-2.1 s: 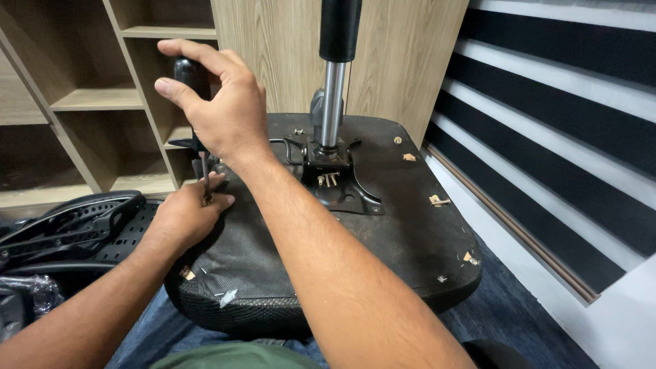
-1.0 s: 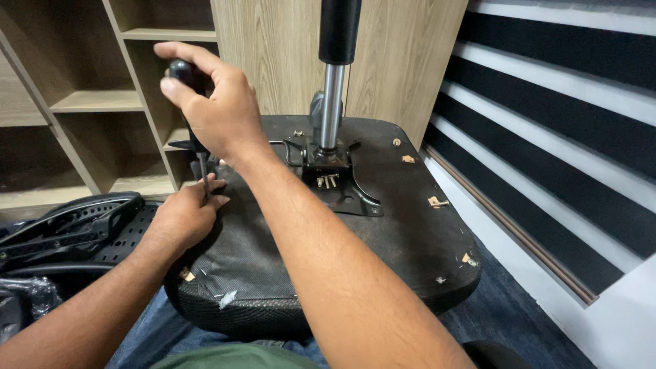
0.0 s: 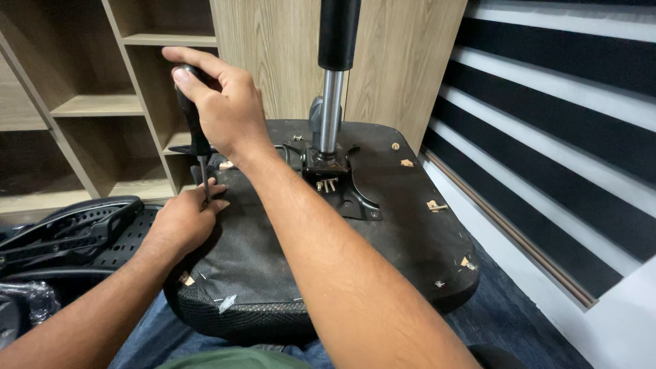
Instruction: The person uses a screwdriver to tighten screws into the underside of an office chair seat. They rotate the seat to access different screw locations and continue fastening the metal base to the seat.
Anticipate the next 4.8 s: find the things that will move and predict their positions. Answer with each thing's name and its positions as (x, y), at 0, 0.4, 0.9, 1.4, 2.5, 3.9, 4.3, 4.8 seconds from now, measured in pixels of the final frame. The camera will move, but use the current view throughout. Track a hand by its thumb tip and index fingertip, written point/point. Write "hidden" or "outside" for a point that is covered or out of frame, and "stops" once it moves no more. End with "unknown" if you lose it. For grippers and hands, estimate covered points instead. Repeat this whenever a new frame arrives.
right hand: (173, 71)/(165, 51) (165, 71)/(159, 51) (156, 73)/(152, 54) (139, 77)/(139, 65) (159, 78)/(167, 70) (154, 68)/(154, 69) (167, 60)/(150, 55) (156, 60)/(152, 52)

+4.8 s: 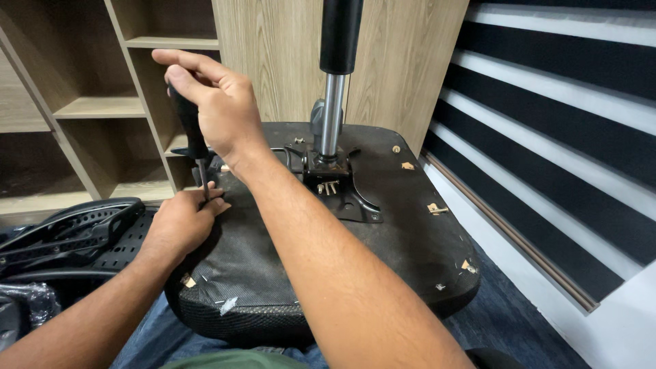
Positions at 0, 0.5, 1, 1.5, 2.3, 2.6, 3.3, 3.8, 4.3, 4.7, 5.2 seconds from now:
right hand: (160, 63)/(156, 56) (141, 70)/(137, 63) (136, 80)/(127, 67) (128, 94)/(136, 81) (154, 70)/(144, 72) (153, 83)/(156, 79) (129, 80)/(128, 70) (157, 71)/(148, 63) (150, 77)/(148, 64) (128, 91)/(143, 82) (152, 85)/(161, 79)

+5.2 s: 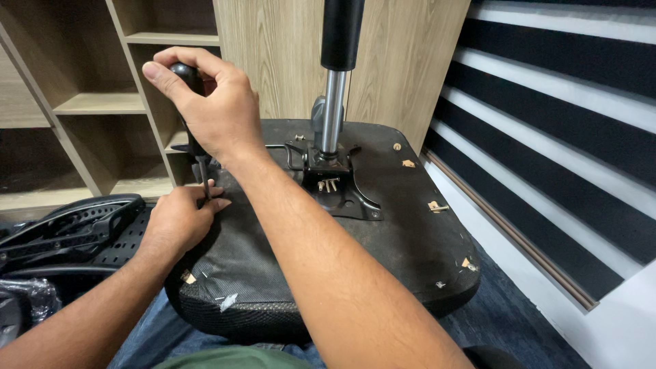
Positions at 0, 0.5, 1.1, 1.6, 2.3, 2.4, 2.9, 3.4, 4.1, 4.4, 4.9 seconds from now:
right hand: (152, 79)/(161, 73) (162, 62)/(160, 49) (155, 77)/(159, 61) (150, 73)/(148, 62) (156, 65)/(157, 61) (161, 57)/(153, 50) (160, 73)/(162, 61) (145, 74)/(154, 67) (144, 70)/(132, 60) (140, 73)/(146, 68) (149, 74)/(156, 66)

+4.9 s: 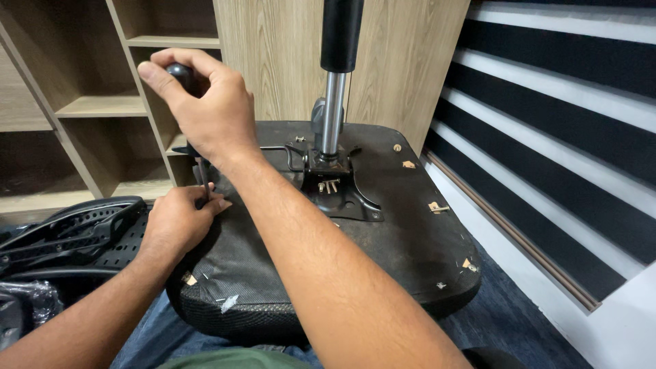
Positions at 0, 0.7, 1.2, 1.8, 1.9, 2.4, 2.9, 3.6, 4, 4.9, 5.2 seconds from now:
black-handled screwdriver: (192, 132) (186, 134) (186, 133) (187, 131) (185, 130) (183, 133) (182, 133) (178, 132) (176, 134) (181, 133) (182, 132)
left hand: (226, 205)/(214, 197) (224, 207)/(213, 205) (225, 206)/(212, 205) (225, 205)/(213, 202) (225, 206)/(214, 202) (225, 204)/(214, 190) (225, 203)/(214, 201) (227, 204)/(212, 201) (228, 205)/(204, 211) (226, 203)/(216, 189) (227, 204)/(220, 190)
right hand: (149, 77)/(156, 69) (137, 78)/(138, 68) (124, 82)/(137, 76) (143, 77)/(148, 65) (145, 63)/(139, 57) (138, 78)/(134, 58) (138, 76)/(135, 54) (129, 74)/(128, 61) (122, 93)/(118, 65) (136, 90)/(140, 76) (137, 55)/(126, 53)

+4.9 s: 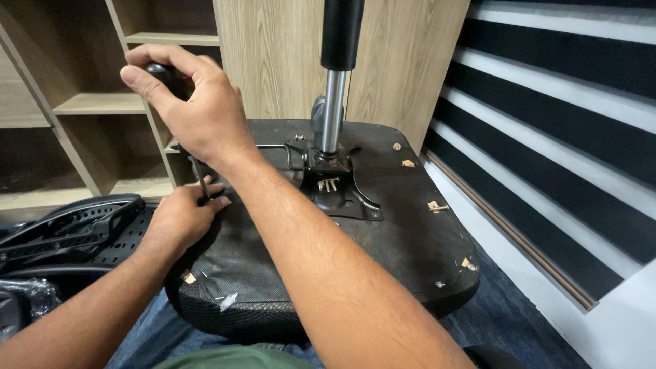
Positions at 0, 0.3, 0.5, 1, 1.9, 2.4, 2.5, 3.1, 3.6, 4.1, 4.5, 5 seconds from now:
left hand: (226, 201)/(216, 187) (227, 202)/(220, 189) (227, 202)/(220, 190) (226, 202)/(221, 191) (227, 201)/(220, 193) (226, 202)/(219, 195) (226, 201)/(218, 195) stops
right hand: (136, 87)/(140, 73) (137, 52)/(126, 50) (132, 80)/(136, 72) (134, 75)/(134, 72) (171, 56)/(144, 55) (133, 51)/(126, 54) (141, 46)/(131, 55) (147, 63)/(136, 59) (138, 75)/(144, 51) (144, 73)/(161, 59) (137, 74)/(145, 57) (145, 62)/(140, 51)

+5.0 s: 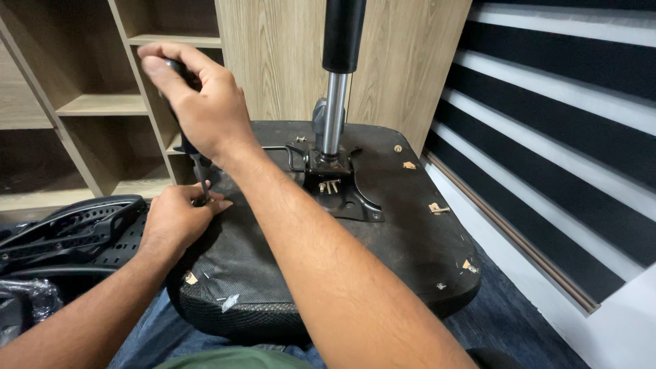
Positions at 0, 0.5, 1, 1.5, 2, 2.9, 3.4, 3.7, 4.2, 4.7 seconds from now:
left hand: (226, 207)/(216, 199) (226, 206)/(214, 203) (225, 207)/(216, 199) (225, 207)/(215, 200) (224, 205)/(217, 199) (226, 207)/(216, 200) (227, 202)/(219, 194) (227, 199)/(218, 192) (222, 195)/(214, 194) (220, 193)/(211, 197)
right hand: (148, 65)/(143, 54) (132, 61)/(126, 63) (148, 53)/(135, 63) (154, 55)/(133, 65) (153, 57)/(137, 63) (143, 69)/(143, 66) (135, 67)/(135, 64) (156, 48)/(144, 55) (162, 53)/(150, 53) (154, 55)/(155, 52)

